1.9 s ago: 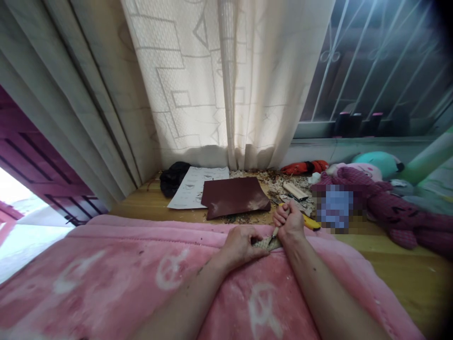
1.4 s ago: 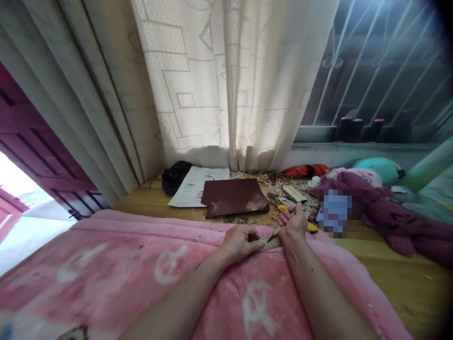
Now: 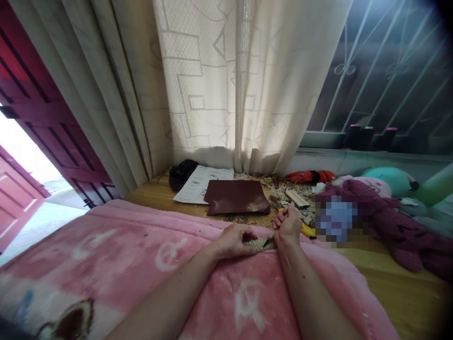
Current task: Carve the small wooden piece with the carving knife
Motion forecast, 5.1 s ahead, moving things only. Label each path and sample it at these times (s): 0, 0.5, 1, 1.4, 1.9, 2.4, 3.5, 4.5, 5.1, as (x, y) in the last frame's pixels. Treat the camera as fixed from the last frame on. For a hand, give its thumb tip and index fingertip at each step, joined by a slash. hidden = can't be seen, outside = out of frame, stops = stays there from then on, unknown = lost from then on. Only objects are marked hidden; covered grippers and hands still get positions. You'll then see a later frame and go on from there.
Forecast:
thin carving knife: (272, 236) (272, 234) (269, 236) (268, 237) (266, 237) (266, 237) (263, 237) (259, 241) (260, 237)
right hand: (293, 202)/(287, 212) (298, 201)/(289, 211) (295, 203)/(284, 212) (295, 203)/(285, 213) (293, 203)/(284, 213) (290, 202)/(282, 214) (287, 202)/(281, 214) (274, 201)/(272, 214) (272, 199)/(269, 211)

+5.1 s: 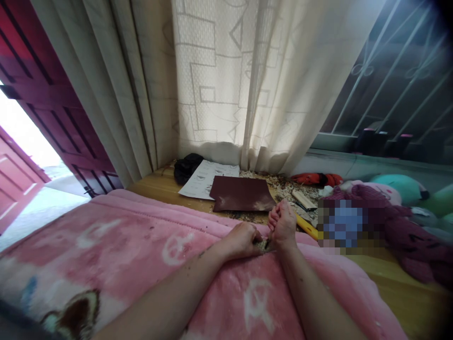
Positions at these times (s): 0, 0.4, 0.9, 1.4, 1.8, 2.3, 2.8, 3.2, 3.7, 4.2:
left hand: (262, 251)/(261, 251) (260, 252)/(257, 251) (260, 251)/(258, 252) (260, 253)/(260, 249) (260, 252)/(259, 250) (263, 245)/(266, 238) (260, 249)/(260, 249) (261, 248)/(256, 251) (262, 250)/(260, 250) (261, 250)/(256, 251)
right hand: (284, 198)/(280, 210) (285, 197)/(278, 210) (296, 200)/(290, 213) (298, 202)/(289, 214) (293, 204)/(285, 218) (253, 213)/(255, 226) (263, 211)/(261, 228) (277, 207)/(272, 222) (295, 203)/(284, 216) (285, 198)/(282, 212)

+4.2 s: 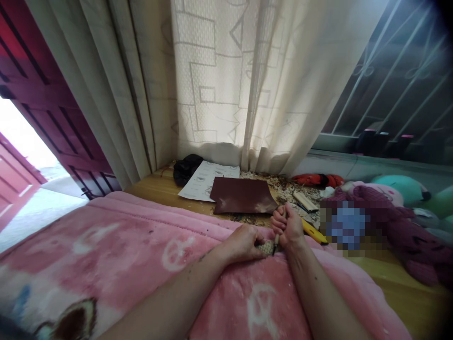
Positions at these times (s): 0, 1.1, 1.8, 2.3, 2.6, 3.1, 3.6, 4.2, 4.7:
left hand: (263, 254)/(258, 255) (265, 256)/(261, 255) (266, 258)/(265, 252) stops
right hand: (288, 200)/(285, 214) (305, 204)/(298, 215) (316, 205)/(306, 215) (313, 205)/(302, 214) (307, 204)/(298, 215) (309, 204)/(297, 215) (298, 203)/(289, 216) (279, 203)/(278, 219) (304, 206)/(292, 219)

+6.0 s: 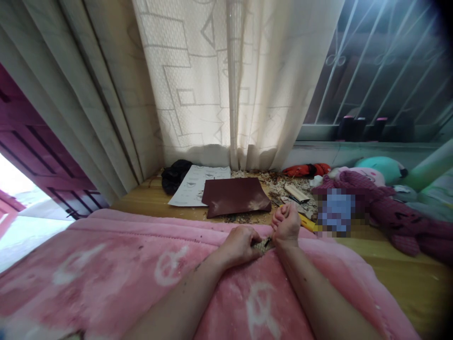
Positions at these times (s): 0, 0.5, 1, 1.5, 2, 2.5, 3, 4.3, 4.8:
right hand: (293, 201)/(286, 213) (288, 199)/(284, 211) (265, 192)/(264, 207) (278, 196)/(273, 208) (291, 195)/(287, 206) (288, 195)/(284, 207) (287, 195)/(281, 206) (272, 191)/(269, 206) (289, 197)/(281, 210)

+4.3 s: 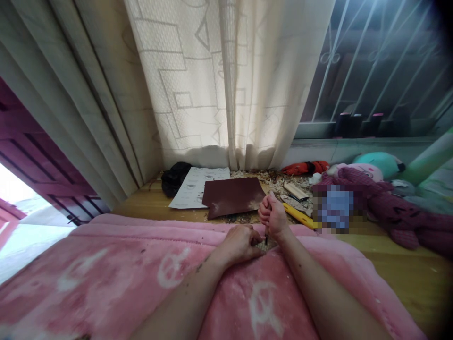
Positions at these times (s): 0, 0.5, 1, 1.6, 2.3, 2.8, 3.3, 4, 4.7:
right hand: (271, 191)/(269, 206) (288, 196)/(281, 209) (271, 191)/(269, 207) (279, 192)/(274, 208) (259, 193)/(260, 209) (258, 191)/(259, 207) (275, 194)/(272, 207) (267, 194)/(268, 208) (282, 192)/(280, 205)

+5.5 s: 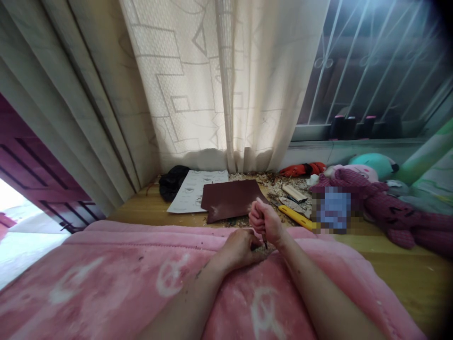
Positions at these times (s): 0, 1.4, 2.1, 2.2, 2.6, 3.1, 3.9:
right hand: (257, 199)/(259, 216) (275, 195)/(271, 212) (293, 201)/(284, 214) (294, 201)/(284, 214) (281, 196)/(275, 212) (273, 194)/(270, 210) (280, 196)/(274, 211)

